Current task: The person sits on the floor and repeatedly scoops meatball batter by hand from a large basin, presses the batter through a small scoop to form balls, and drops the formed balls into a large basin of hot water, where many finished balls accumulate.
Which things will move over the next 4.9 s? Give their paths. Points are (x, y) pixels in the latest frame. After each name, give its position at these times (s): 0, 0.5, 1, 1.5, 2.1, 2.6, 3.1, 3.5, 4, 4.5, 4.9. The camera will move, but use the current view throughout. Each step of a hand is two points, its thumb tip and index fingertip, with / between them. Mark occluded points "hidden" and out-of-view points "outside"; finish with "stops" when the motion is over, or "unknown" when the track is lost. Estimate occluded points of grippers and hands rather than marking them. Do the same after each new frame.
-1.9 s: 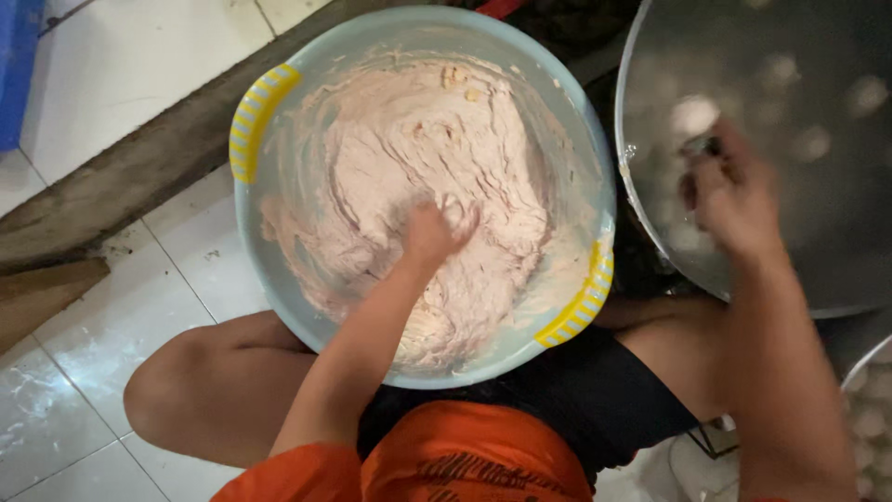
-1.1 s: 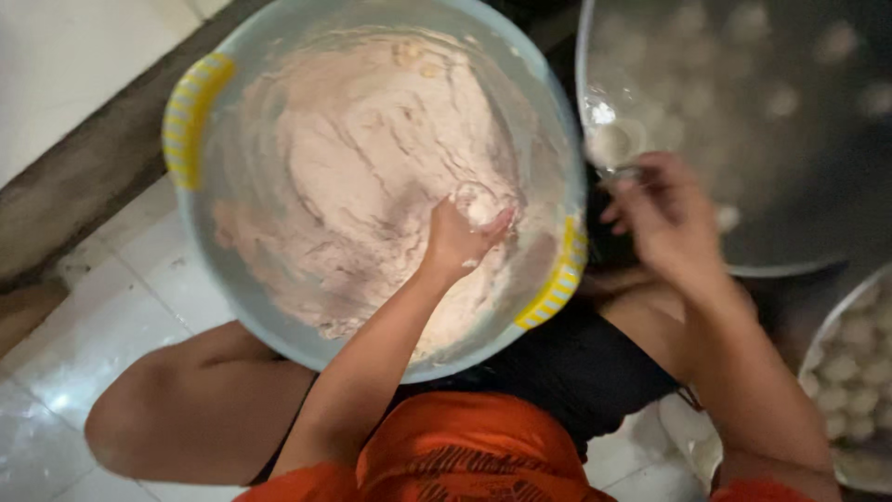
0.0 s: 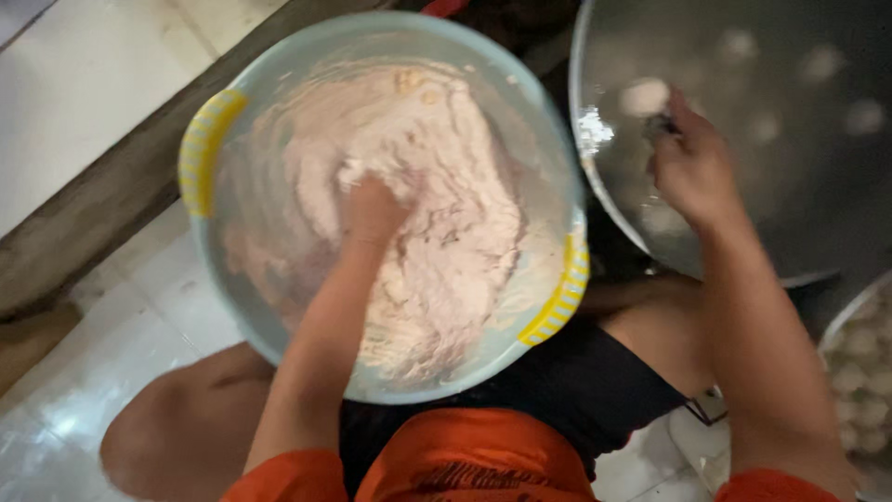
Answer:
small metal scoop with dark handle: (655, 117) (677, 124) (528, 245) (627, 160) (659, 139) (539, 227) (544, 231) (657, 118) (686, 90) (551, 207) (603, 180)
pale meatball: hidden hidden (512, 234) (624, 139) hidden hidden hidden hidden hidden hidden hidden
pale meatball: hidden hidden hidden hidden hidden (509, 220) (526, 214) (656, 91) (648, 67) hidden hidden
pale meatball: hidden hidden hidden hidden hidden hidden hidden hidden hidden (525, 200) (596, 158)
left hand: (424, 185)/(383, 192) (488, 221)/(478, 229) (524, 245)/(513, 232) (471, 237)/(460, 229) (482, 184)/(461, 197) (518, 234)/(508, 216) (485, 241)/(460, 238) (463, 130)/(425, 131) (502, 181)/(491, 191) (533, 210)/(523, 193) (502, 212)/(473, 204)
right hand: (656, 134)/(656, 97) (665, 160)/(678, 134) (543, 267)/(532, 227) (634, 184)/(629, 150) (660, 167)/(672, 138) (551, 251)/(546, 206) (557, 240)/(533, 219) (653, 129)/(641, 107) (671, 108)/(684, 83) (559, 231)/(557, 178) (614, 197)/(605, 164)

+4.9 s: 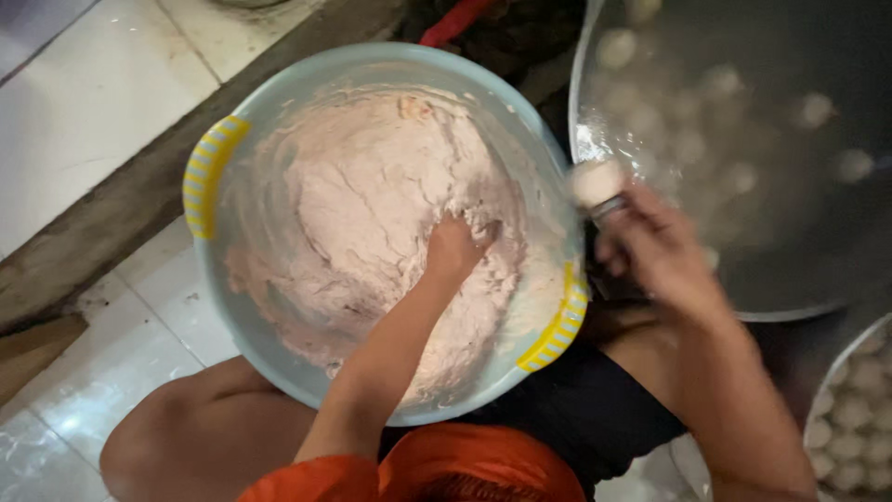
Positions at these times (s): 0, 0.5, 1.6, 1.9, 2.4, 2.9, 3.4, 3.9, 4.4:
small metal scoop with dark handle: (604, 204) (719, 155) (581, 264) (552, 282) (602, 236) (693, 146) (627, 208) (557, 248) (651, 207)
pale meatball: hidden hidden (507, 258) (529, 268) (593, 219) (673, 129) hidden hidden hidden
pale meatball: hidden hidden hidden hidden hidden hidden (518, 220) (543, 233) (648, 182)
left hand: (504, 230)/(475, 221) (443, 129)/(416, 132) (534, 262)/(518, 249) (535, 274)/(523, 256) (499, 260)/(470, 254) (480, 177)/(466, 166) (542, 228)/(529, 223) (537, 251)/(524, 237) (456, 163)/(420, 157)
right hand: (615, 221)/(606, 187) (718, 179)/(735, 149) (595, 286)/(585, 254) (563, 302)/(559, 249) (612, 247)/(593, 218) (688, 161)/(699, 126) (640, 230)/(648, 202) (569, 265)/(553, 240) (664, 217)/(655, 188)

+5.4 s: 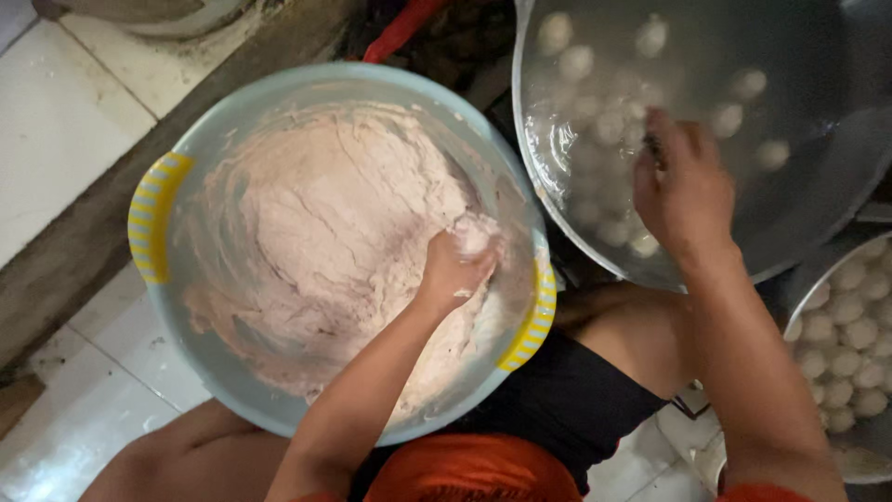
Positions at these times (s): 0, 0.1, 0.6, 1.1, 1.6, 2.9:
small metal scoop with dark handle: (652, 142) (642, 169) (519, 263) (642, 172) (656, 177) (611, 146)
pale meatball: (472, 236) (476, 239) (500, 251) (632, 152) hidden hidden
left hand: (489, 245)/(489, 239) (502, 248)/(491, 245) (509, 262)/(496, 249) (439, 210)/(417, 220) (456, 193)/(438, 210) (444, 291)/(407, 285)
right hand: (638, 161)/(643, 122) (625, 190)/(634, 146) (530, 278)/(514, 239) (640, 187)/(647, 152) (654, 200)/(667, 172) (609, 171)/(626, 116)

